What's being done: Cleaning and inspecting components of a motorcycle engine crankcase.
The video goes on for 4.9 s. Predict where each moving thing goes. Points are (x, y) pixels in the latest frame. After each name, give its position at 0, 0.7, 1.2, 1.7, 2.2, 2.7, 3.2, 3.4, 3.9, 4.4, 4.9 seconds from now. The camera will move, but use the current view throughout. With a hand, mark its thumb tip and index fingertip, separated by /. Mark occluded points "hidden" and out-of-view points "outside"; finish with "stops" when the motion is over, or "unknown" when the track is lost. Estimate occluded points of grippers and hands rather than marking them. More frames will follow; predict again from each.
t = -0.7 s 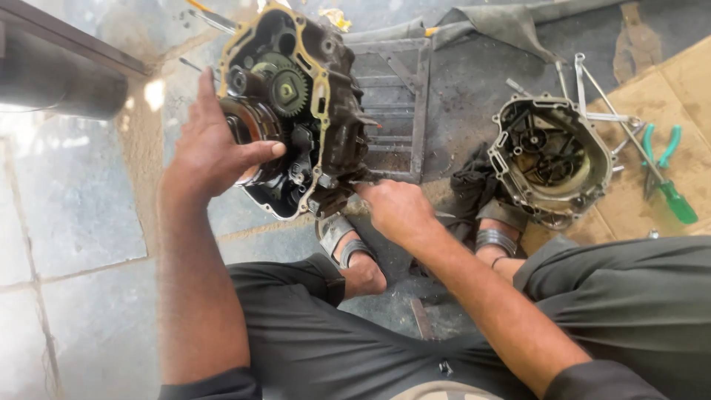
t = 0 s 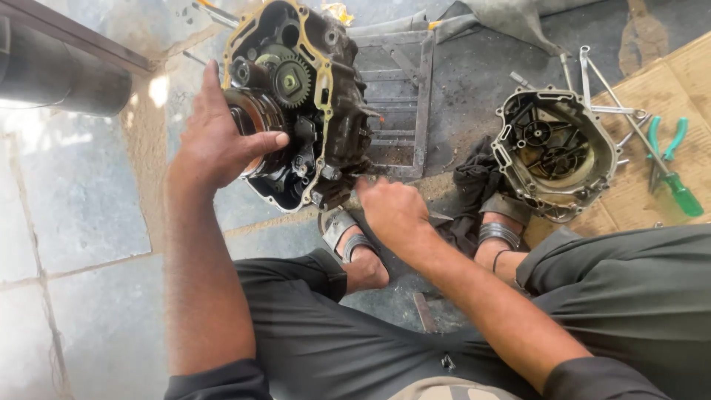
black engine crankcase with gears: (293, 108) (292, 106) (291, 105) (290, 112) (288, 122) (290, 115) (301, 140) (299, 140) (299, 121) (292, 113) (290, 112)
flat metal scraper blade: (372, 181) (373, 184) (367, 180) (375, 179) (376, 179) (376, 179) (393, 204) (383, 207) (373, 215) (386, 194) (387, 202)
left hand: (284, 143)/(201, 60) (287, 144)/(203, 61) (284, 141)/(201, 63) (281, 143)/(197, 70) (281, 150)/(200, 67) (277, 146)/(195, 75) (279, 136)/(248, 115) (279, 134)/(253, 112) (283, 133)/(205, 74) (281, 135)/(191, 67) (282, 139)/(194, 68)
right hand: (373, 196)/(371, 188) (382, 199)/(369, 178) (373, 188)/(374, 186) (381, 188)/(383, 189) (372, 176)/(381, 184) (391, 201)/(390, 189) (385, 205)/(374, 177) (372, 200)/(368, 173) (364, 196)/(365, 170) (375, 179)/(370, 168) (372, 190)/(368, 171)

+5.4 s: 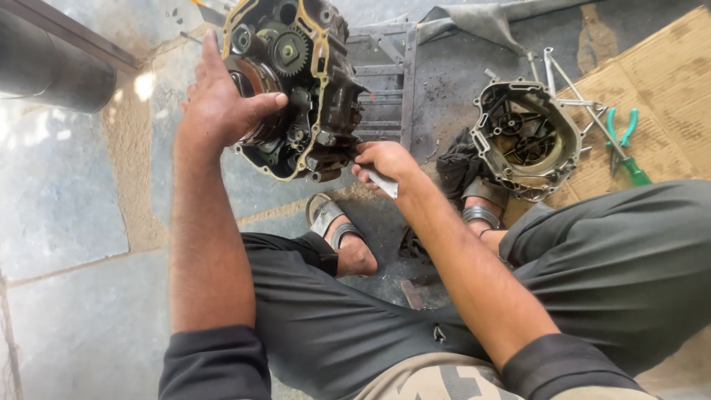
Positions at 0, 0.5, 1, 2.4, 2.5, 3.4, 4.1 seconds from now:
flat metal scraper blade: (374, 177) (387, 175) (364, 180) (361, 198) (370, 193) (369, 165) (342, 158)
left hand: (280, 109)/(200, 34) (278, 104)/(195, 37) (285, 104)/(204, 34) (288, 106)/(209, 33) (289, 107)/(208, 34) (291, 108)/(215, 31) (295, 109)/(220, 30)
right hand: (358, 158)/(351, 148) (376, 163)/(369, 154) (356, 160)/(355, 149) (351, 173)/(343, 155) (360, 171)/(353, 153) (378, 172)/(366, 151) (348, 159)/(353, 156)

